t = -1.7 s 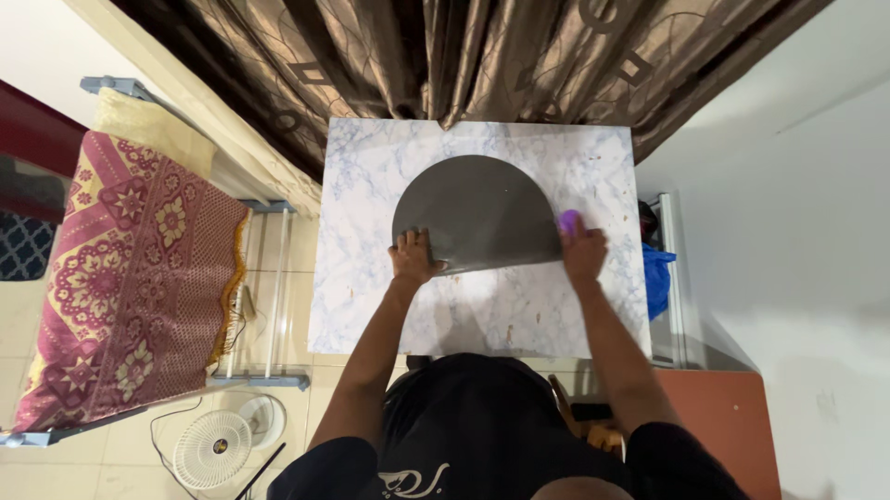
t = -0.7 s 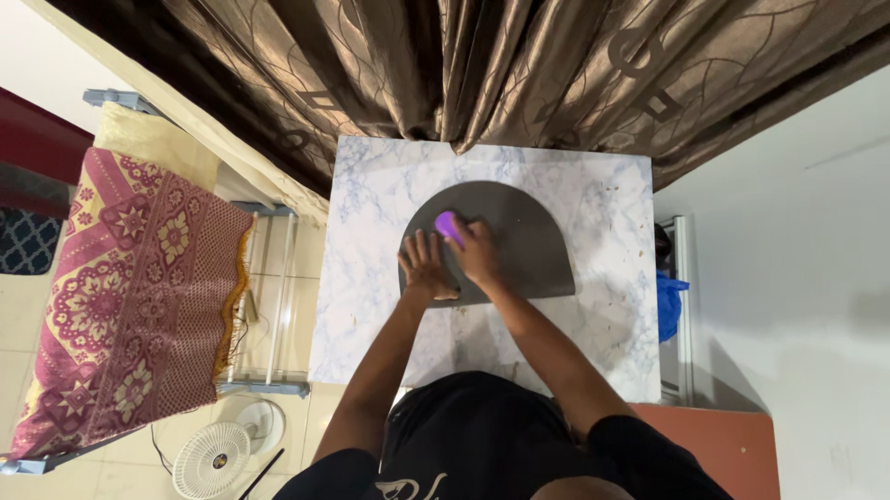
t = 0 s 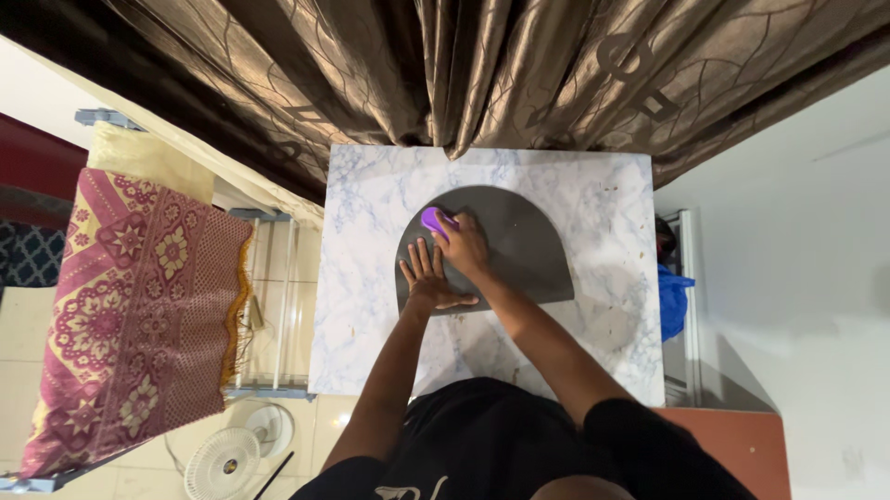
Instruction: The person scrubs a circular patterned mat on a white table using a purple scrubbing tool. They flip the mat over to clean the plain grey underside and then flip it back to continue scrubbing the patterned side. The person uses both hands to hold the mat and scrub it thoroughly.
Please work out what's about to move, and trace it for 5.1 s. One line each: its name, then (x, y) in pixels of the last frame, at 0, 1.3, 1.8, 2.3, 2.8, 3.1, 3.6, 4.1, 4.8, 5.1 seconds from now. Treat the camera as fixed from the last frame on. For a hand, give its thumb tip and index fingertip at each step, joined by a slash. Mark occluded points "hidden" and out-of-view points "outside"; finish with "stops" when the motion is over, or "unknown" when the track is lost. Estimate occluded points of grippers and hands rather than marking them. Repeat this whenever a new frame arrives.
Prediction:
oval patterned mat with grey underside: (484, 253) (492, 264) (485, 246) (485, 261) (496, 212) (500, 219) (522, 206) (502, 233) (496, 243) (507, 208)
purple scrubbing brush: (438, 222) (504, 338) (509, 346) (514, 343) (522, 344) stops
left hand: (478, 304)/(433, 245) (471, 325)/(465, 292) (458, 285)/(455, 268) (463, 305)/(473, 285) (474, 226)/(483, 199) (449, 253)/(459, 233) (457, 230)/(470, 192) (451, 255)/(464, 233) (448, 272)/(461, 248) (445, 229)/(468, 196)
right hand: (438, 233)/(442, 213) (503, 335)/(515, 311) (509, 345)/(510, 319) (520, 323)/(524, 292) (561, 220)/(546, 194) (547, 270)/(534, 249) (578, 244)/(581, 214) (548, 259)/(530, 236) (539, 276)/(524, 253) (569, 240)/(554, 206)

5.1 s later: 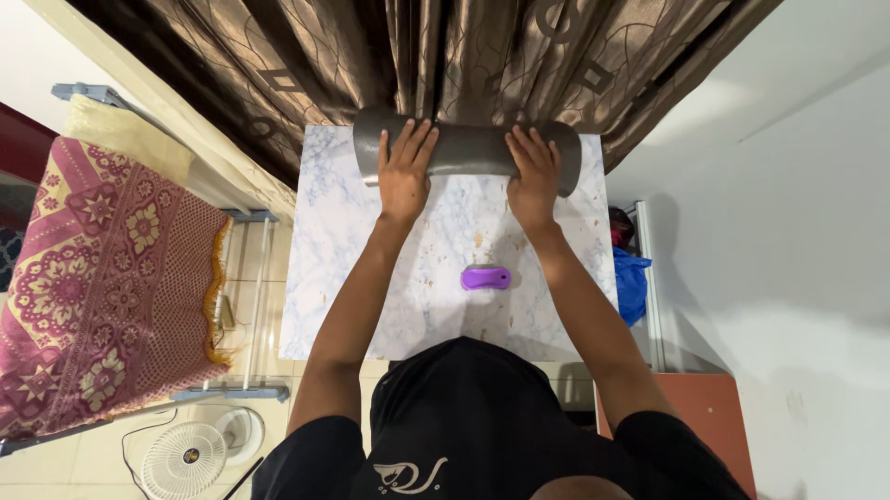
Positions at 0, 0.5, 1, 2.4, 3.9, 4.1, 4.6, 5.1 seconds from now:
oval patterned mat with grey underside: (467, 150) (461, 201) (457, 176) (458, 190) stops
left hand: (414, 173)/(432, 138) (417, 231)/(431, 213) (417, 218)/(429, 198) (441, 257)/(439, 225) (430, 232)/(441, 210) (430, 209)/(440, 182) (443, 255)/(442, 221) (442, 233)/(447, 222)
right hand: (523, 179)/(507, 146) (504, 224)/(485, 210) (506, 220)/(485, 199) (480, 248)/(481, 219) (489, 233)/(474, 210) (491, 209)/(481, 184) (485, 253)/(474, 222) (480, 255)/(473, 228)

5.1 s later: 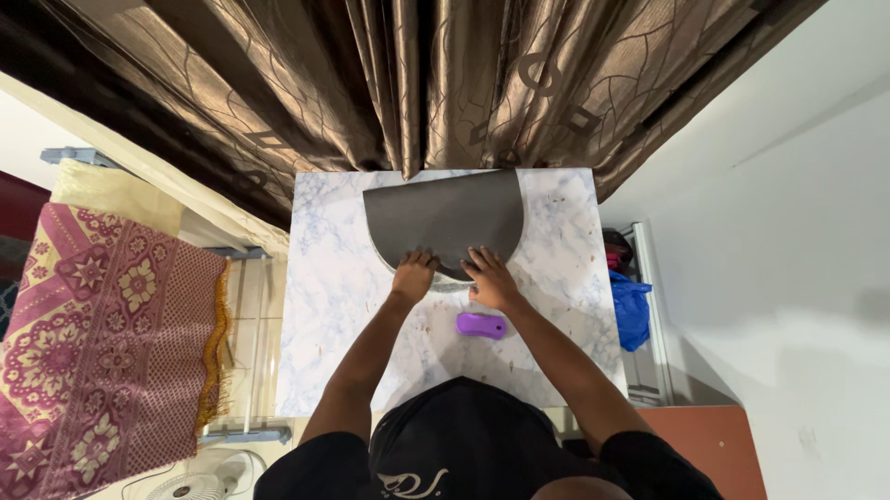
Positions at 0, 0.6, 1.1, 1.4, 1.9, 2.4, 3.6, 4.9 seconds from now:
oval patterned mat with grey underside: (444, 222) (445, 220) (441, 232) (450, 242) (448, 196) (451, 211) (448, 246) (487, 209)
left hand: (432, 269)/(437, 257) (431, 283)/(432, 255) (431, 280)/(434, 255) (416, 283)/(431, 262) (410, 248)/(431, 219) (406, 218)/(424, 191) (421, 286)/(435, 268) (428, 204)/(441, 178)
right hand: (473, 289)/(464, 261) (469, 265)/(467, 252) (486, 273)/(463, 254) (480, 276)/(474, 268) (501, 253)/(472, 225) (497, 229)/(479, 199) (474, 298)/(466, 268) (519, 204)/(493, 182)

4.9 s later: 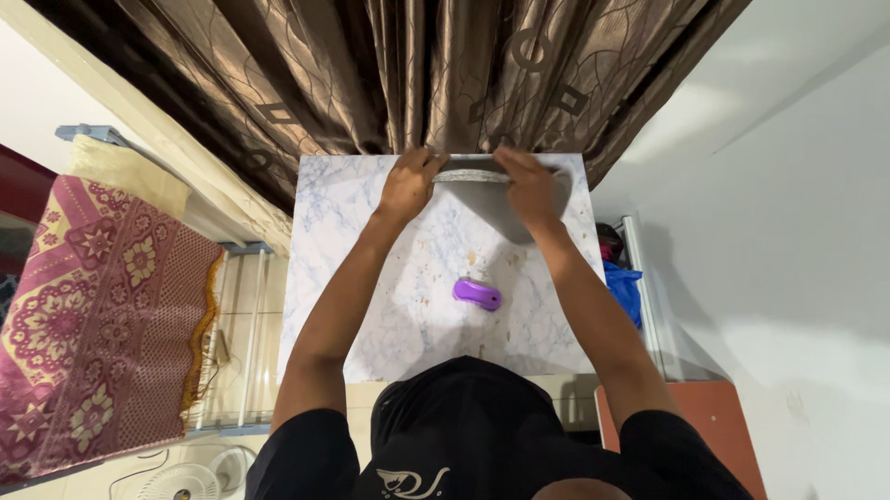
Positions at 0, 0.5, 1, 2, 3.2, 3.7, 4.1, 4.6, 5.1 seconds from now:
oval patterned mat with grey underside: (487, 187) (462, 206) (478, 180) (447, 193) (460, 225) (471, 161) (462, 228) (465, 168) (475, 214)
left hand: (431, 182)/(444, 157) (417, 252)/(433, 239) (431, 242)/(448, 223) (427, 203)/(439, 182) (420, 252)/(433, 239) (415, 199)/(432, 160) (420, 253)/(430, 239) (422, 230)/(435, 203) (457, 244)/(460, 215)
right hand: (517, 183)/(493, 162) (488, 254)/(473, 234) (507, 238)/(486, 213) (550, 195)/(546, 152) (503, 259)/(482, 239) (521, 202)/(504, 163) (503, 253)/(482, 236) (512, 228)/(489, 202) (496, 231)/(478, 208)

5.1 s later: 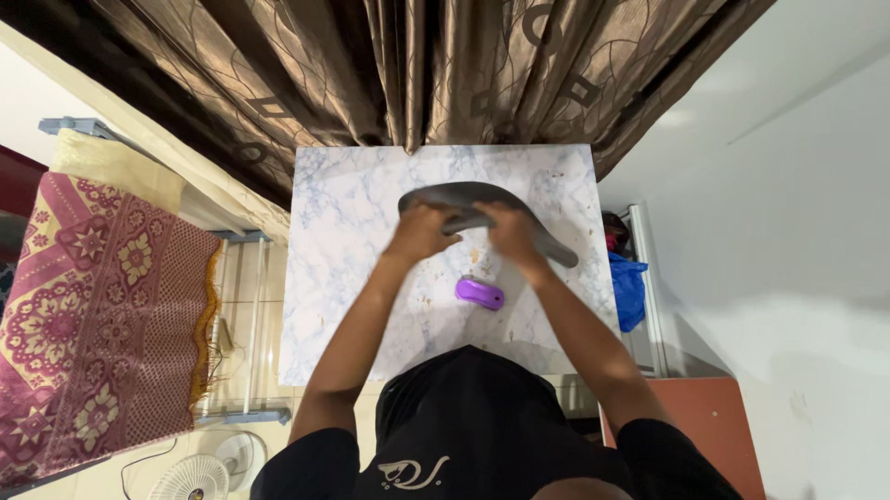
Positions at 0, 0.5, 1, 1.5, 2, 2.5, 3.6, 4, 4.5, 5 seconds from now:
oval patterned mat with grey underside: (473, 208) (466, 195) (460, 175) (437, 205) (437, 217) (431, 237) (412, 233) (395, 231) (405, 229) (417, 225)
purple scrubbing brush: (480, 293) (480, 293) (480, 293) (480, 293) (480, 293) (480, 293) (480, 293) (480, 293) (460, 295) (550, 237)
left hand: (455, 240)/(457, 209) (417, 193)/(424, 167) (430, 164)/(434, 136) (408, 254)/(422, 236) (425, 278)/(421, 269) (392, 297)/(394, 286) (357, 245)/(345, 251) (346, 253)/(332, 257) (360, 246)/(359, 250) (460, 194)/(452, 182)
right hand: (494, 226)/(476, 202) (497, 214)/(499, 168) (501, 160)/(495, 135) (481, 245)/(485, 221) (466, 268)/(508, 240) (435, 312)/(446, 278) (473, 308)/(485, 265) (455, 311)/(462, 275) (459, 307)/(462, 280) (536, 252)/(553, 246)

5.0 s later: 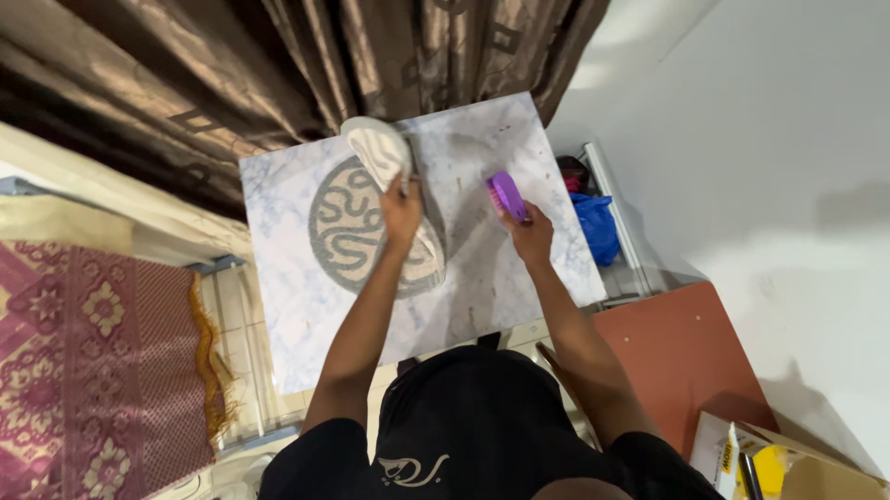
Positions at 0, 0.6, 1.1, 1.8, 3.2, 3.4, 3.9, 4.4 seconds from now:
oval patterned mat with grey underside: (378, 215) (412, 218) (429, 222) (439, 212) (392, 221) stops
purple scrubbing brush: (508, 197) (585, 94) (523, 127) (520, 163) (369, 257) (388, 229) (400, 172) (279, 66)
left hand: (413, 174)/(402, 163) (486, 217)/(475, 199) (432, 262)/(388, 240) (421, 263)/(389, 239) (352, 272)/(321, 252) (353, 272)/(323, 252) (356, 239)/(331, 223) (373, 227)/(354, 212)
right hand: (502, 213)/(518, 203) (507, 176)/(527, 158) (477, 203)/(473, 177) (504, 202)/(502, 181) (449, 250)/(446, 232) (455, 239)/(460, 217) (466, 223)/(463, 204) (377, 215)/(366, 195)

